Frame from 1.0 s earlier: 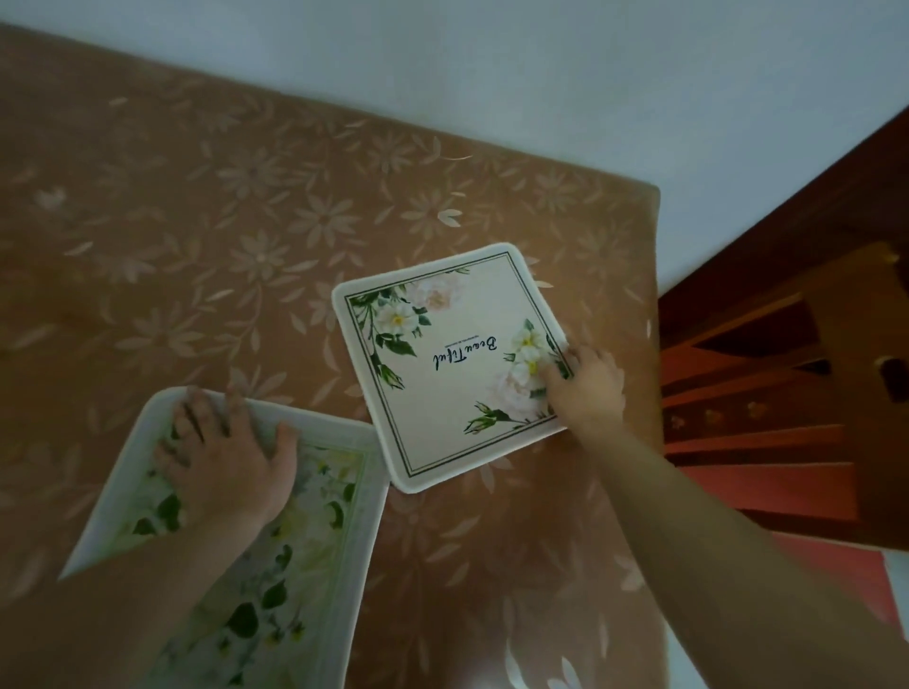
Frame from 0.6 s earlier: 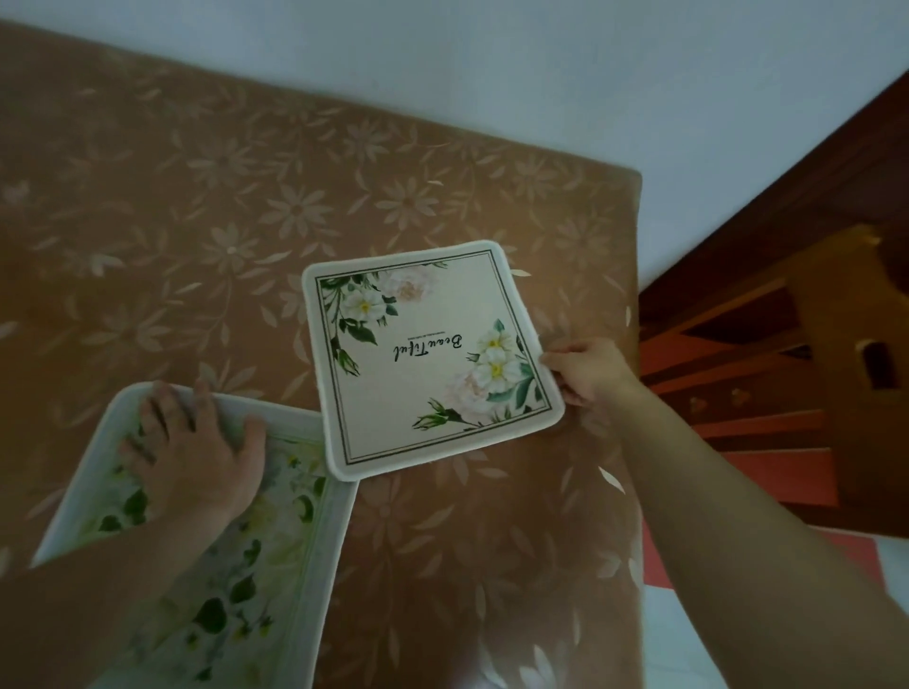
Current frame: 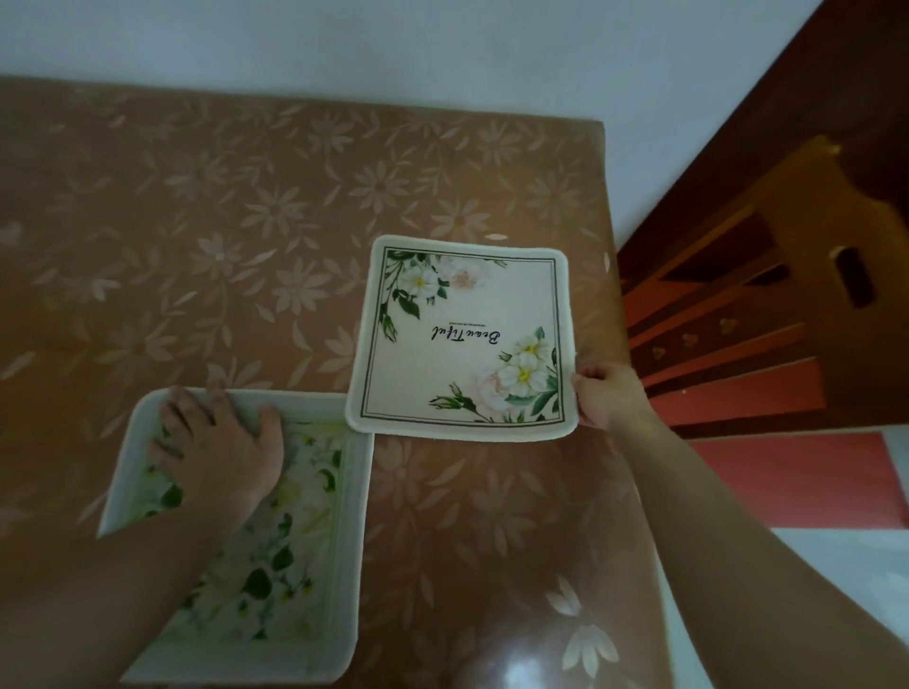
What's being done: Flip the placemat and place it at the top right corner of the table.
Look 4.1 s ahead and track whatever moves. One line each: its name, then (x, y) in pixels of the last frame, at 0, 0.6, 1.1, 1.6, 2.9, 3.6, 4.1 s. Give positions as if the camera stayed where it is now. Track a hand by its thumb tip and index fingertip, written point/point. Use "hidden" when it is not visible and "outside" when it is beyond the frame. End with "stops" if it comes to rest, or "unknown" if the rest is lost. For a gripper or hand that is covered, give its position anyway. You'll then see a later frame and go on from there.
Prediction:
white floral placemat with "Beautiful" lettering: (466, 337) (489, 354) (495, 351) (495, 323) (500, 317) stops
left hand: (266, 402)/(207, 394) (281, 408)/(251, 384) (392, 329)/(415, 343) (380, 292)/(397, 309) (303, 331)/(339, 358) (185, 479)/(246, 496) (383, 396)/(423, 421)
right hand: (572, 381)/(566, 383) (615, 386)/(605, 386) (631, 400)/(609, 405) (610, 390)/(594, 382) (553, 358)/(542, 362) (475, 406)/(457, 422) (558, 404)/(525, 417)

